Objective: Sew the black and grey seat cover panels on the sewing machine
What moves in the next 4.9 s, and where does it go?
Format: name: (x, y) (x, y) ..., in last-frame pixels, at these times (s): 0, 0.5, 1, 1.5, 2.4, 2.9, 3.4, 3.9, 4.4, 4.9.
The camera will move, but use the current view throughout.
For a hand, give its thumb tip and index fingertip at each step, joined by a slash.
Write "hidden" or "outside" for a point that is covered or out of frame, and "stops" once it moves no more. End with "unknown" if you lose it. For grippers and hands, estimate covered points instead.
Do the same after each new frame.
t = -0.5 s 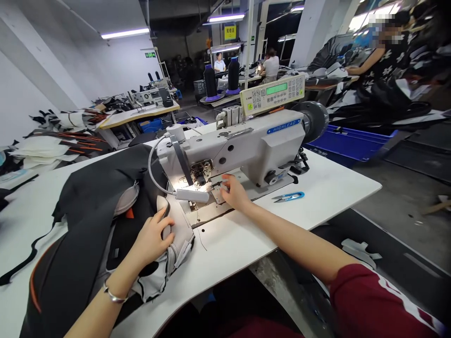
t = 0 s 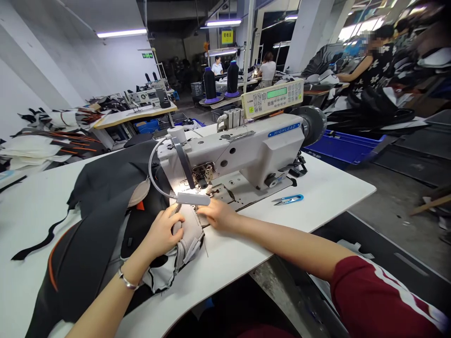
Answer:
black and grey seat cover: (113, 230) (123, 213) (125, 215) (124, 215) (123, 214) (125, 210) (125, 210) (126, 217) (124, 219) (117, 234)
left hand: (180, 228)/(183, 222) (178, 218)/(189, 211) (178, 219)/(189, 212) (178, 218)/(190, 210) (177, 218)/(188, 211) (176, 217)/(188, 209) (167, 218)/(168, 211) (188, 235)/(186, 221) (174, 220)/(172, 219) (177, 239)/(176, 245)

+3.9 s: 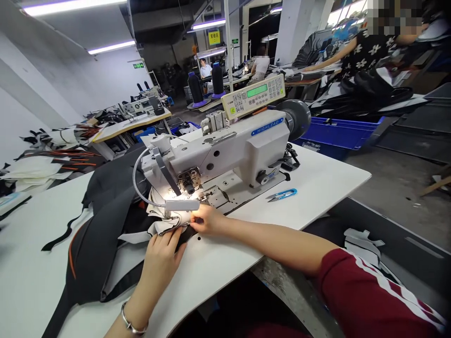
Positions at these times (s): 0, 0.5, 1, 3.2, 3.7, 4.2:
black and grey seat cover: (116, 230) (115, 232) (109, 246) (108, 227) stops
left hand: (183, 241)/(181, 227) (169, 227)/(168, 227) (172, 247)/(173, 252) (182, 228)/(193, 225) (182, 221)/(195, 217) (182, 221)/(193, 216)
right hand: (193, 224)/(192, 224) (191, 228)/(178, 227) (185, 237)/(177, 231) unknown

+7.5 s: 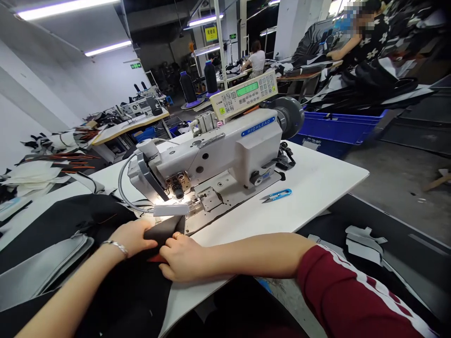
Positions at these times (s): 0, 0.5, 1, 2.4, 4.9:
black and grey seat cover: (81, 265) (81, 266) (91, 262) (99, 264) (93, 267)
left hand: (155, 238)/(152, 237) (163, 240)/(175, 232) (163, 244)/(180, 226) (179, 238)/(183, 231) (162, 260)/(176, 245)

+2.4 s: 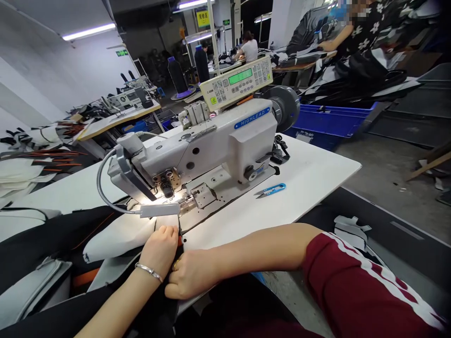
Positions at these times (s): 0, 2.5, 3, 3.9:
black and grey seat cover: (81, 272) (74, 276) (85, 267) (102, 249)
left hand: (171, 238)/(176, 230) (153, 262)/(168, 245) (154, 262)/(178, 241) unknown
right hand: (174, 284)/(179, 287) (175, 295)/(168, 265) (175, 286)/(181, 281) (172, 252)/(172, 251)

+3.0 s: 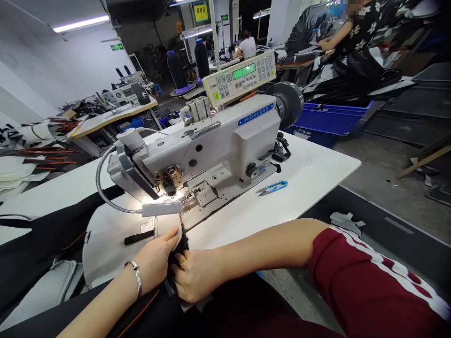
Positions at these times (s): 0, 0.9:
black and grey seat cover: (85, 268) (102, 249)
right hand: (178, 285)/(184, 279) (175, 251)/(174, 250)

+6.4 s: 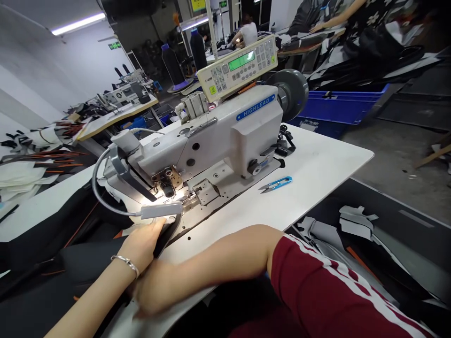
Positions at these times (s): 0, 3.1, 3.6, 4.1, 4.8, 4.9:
black and grey seat cover: (78, 263) (94, 247) (81, 275) (77, 291) (71, 322) (70, 337)
left hand: (145, 241)/(164, 224) (164, 227)/(179, 211) (169, 241)/(164, 232) (158, 245)/(176, 234) (161, 239)/(177, 221) (161, 239)/(176, 221)

